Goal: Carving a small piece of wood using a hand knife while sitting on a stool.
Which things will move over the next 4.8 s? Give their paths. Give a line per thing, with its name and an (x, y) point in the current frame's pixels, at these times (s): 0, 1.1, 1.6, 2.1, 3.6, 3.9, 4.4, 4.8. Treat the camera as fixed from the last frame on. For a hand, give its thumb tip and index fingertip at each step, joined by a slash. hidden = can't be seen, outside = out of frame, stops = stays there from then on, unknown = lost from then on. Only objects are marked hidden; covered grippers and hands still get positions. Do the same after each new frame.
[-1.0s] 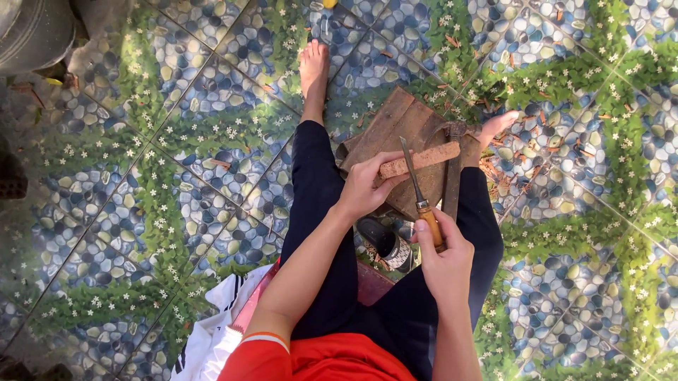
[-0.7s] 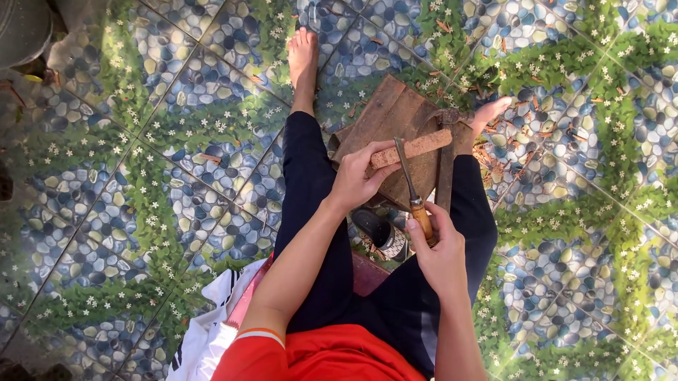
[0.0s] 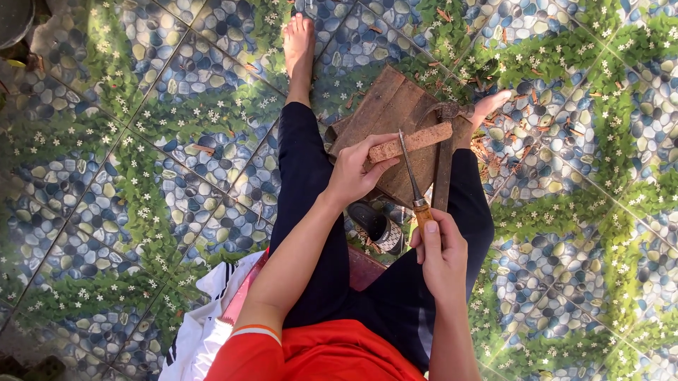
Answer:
small reddish wood piece: (411, 142) (411, 141) (411, 140) (416, 144) (371, 146) (366, 149) (370, 144) (370, 143)
wooden-handled carving knife: (417, 195) (416, 193) (398, 199) (392, 175) (433, 184) (418, 188) (420, 173) (418, 169)
left hand: (396, 157)/(399, 133) (396, 157)/(395, 135) (396, 157)/(397, 134) (396, 163)/(397, 140) (400, 163)/(411, 148) (388, 164)/(402, 153) (397, 156)/(404, 145) (399, 153)/(405, 143)
right hand: (433, 221)/(418, 211) (415, 222)/(422, 205) (402, 225)/(409, 211) (394, 199)/(403, 189) (435, 207)/(428, 203) (420, 203)/(403, 206) (415, 186)/(419, 203) (411, 178)/(412, 196)

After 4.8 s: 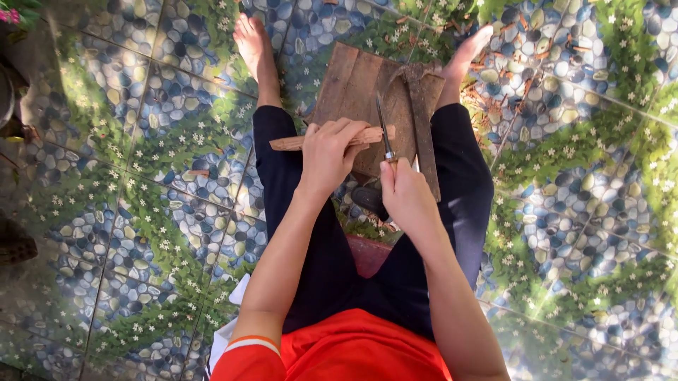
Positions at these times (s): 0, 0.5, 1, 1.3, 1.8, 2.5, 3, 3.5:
wooden-handled carving knife: (389, 152) (409, 162) (403, 164) (422, 159) (413, 165) (391, 169) (476, 175) (444, 158)
right hand: (382, 164)/(392, 181) (403, 184)/(401, 192) (400, 178)/(398, 184) (419, 172)/(405, 176) (391, 170)/(370, 202) (370, 184)/(370, 199) (433, 172)/(417, 174) (427, 173)/(411, 178)

